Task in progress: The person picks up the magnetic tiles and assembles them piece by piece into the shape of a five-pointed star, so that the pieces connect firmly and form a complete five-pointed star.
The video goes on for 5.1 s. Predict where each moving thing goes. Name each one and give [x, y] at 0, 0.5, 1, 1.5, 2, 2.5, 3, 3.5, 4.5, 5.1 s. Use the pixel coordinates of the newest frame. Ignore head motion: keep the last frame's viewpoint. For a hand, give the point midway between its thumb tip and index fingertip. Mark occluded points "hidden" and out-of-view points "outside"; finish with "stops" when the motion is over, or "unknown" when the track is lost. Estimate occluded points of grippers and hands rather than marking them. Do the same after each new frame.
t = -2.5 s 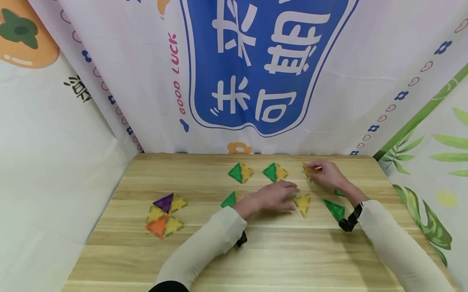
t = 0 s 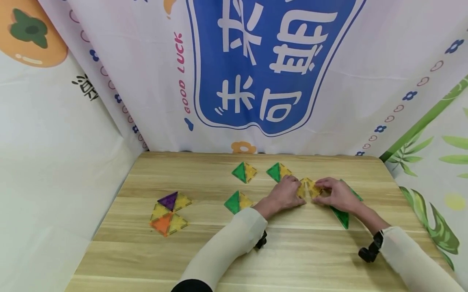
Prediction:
green triangle tile: [341, 216] [341, 216] [341, 216] [342, 214] [337, 214] [331, 216] [326, 218] [327, 217] [321, 219] [322, 219]
green triangle tile: [353, 193] [350, 191] [348, 189] [348, 190] [350, 194] [352, 200] [356, 202] [355, 203] [354, 212] [346, 217]
left hand: [296, 193] [298, 192] [316, 208] [327, 220] [323, 222] [318, 225] [316, 223] [317, 219] [312, 216] [313, 216]
right hand: [307, 192] [310, 190] [332, 188] [338, 191] [341, 193] [343, 197] [346, 200] [344, 202] [344, 206] [341, 212]

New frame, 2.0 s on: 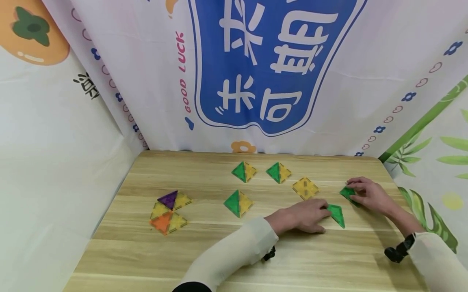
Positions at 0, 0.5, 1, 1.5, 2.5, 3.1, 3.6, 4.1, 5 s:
green triangle tile: [336, 213] [330, 215] [326, 217] [326, 217] [321, 218] [321, 219] [325, 219] [325, 218] [323, 215]
green triangle tile: [349, 194] [351, 199] [355, 202] [354, 203] [353, 211] [345, 217] [338, 218] stops
left hand: [322, 222] [317, 225] [315, 223] [316, 218] [311, 216] [312, 216] [316, 216] [314, 215] [267, 197]
right hand: [340, 192] [342, 196] [345, 200] [343, 202] [343, 206] [340, 212] [333, 214] [331, 214] [292, 214]

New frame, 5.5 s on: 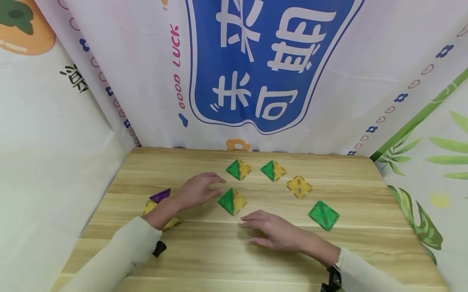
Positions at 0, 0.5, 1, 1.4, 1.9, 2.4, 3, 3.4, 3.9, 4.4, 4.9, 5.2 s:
purple, yellow and orange five-tile assembly: [161, 208] [161, 208] [165, 212] [166, 216] [183, 232] [219, 246] [257, 241] [268, 227] stops
left hand: [218, 187] [180, 189] [169, 197] [170, 202] [184, 216] [208, 234] [237, 235] [248, 225] [251, 223] stops
right hand: [239, 233] [192, 248] [168, 247] [167, 246] [191, 259] [230, 261] [265, 247] [272, 231] [276, 222] [273, 225] stops

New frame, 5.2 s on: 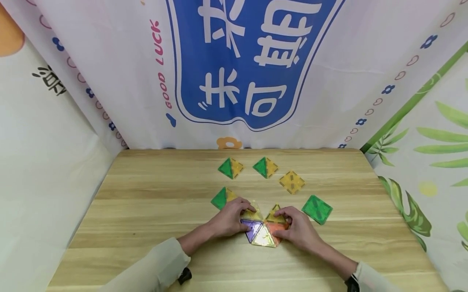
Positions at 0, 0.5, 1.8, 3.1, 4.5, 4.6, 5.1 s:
left hand: [247, 220] [249, 218] [257, 220] [260, 220] [211, 198] stops
right hand: [267, 225] [270, 224] [270, 222] [266, 221] [229, 200] [228, 200] [225, 201]

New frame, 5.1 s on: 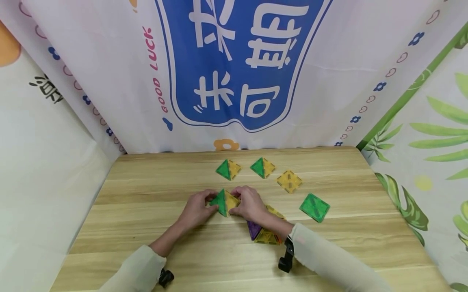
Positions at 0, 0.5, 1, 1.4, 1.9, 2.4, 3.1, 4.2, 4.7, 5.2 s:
purple, yellow and orange five-tile assembly: [265, 227] [265, 227] [265, 227] [265, 227] [265, 227] [265, 227] [265, 227] [254, 221] [246, 220] [246, 221]
green and yellow tile pair: [224, 203] [225, 203] [228, 203] [239, 201] [254, 201] [257, 203] [258, 205] [240, 211] [230, 213] [229, 213]
left hand: [212, 200] [212, 200] [214, 198] [224, 197] [239, 199] [244, 202] [245, 198] [237, 210] [226, 205] [213, 175]
right hand: [223, 202] [223, 204] [228, 201] [239, 195] [252, 193] [255, 195] [261, 201] [254, 214] [241, 202] [231, 171]

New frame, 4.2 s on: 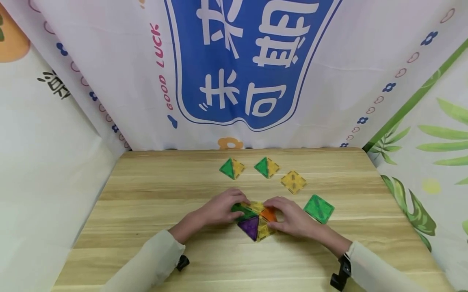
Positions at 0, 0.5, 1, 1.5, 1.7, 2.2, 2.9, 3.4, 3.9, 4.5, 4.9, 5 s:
purple, yellow and orange five-tile assembly: [257, 221] [250, 220] stops
green and yellow tile pair: [244, 211] [233, 212] [232, 212] [232, 212] [232, 212] [232, 212] [232, 212] [232, 212] [232, 212] [231, 215] stops
green and yellow tile pair: [233, 169] [233, 169] [233, 169] [233, 168] [233, 169] [235, 172] [243, 184] [247, 194] [248, 199] stops
left hand: [241, 209] [230, 204] [217, 174] [220, 168] [220, 168] [221, 171] [229, 181] [233, 191] [235, 198] [244, 193] [244, 199] [242, 198]
right hand: [258, 214] [245, 201] [235, 170] [231, 167] [230, 168] [232, 173] [243, 182] [247, 191] [247, 196] [249, 217] stops

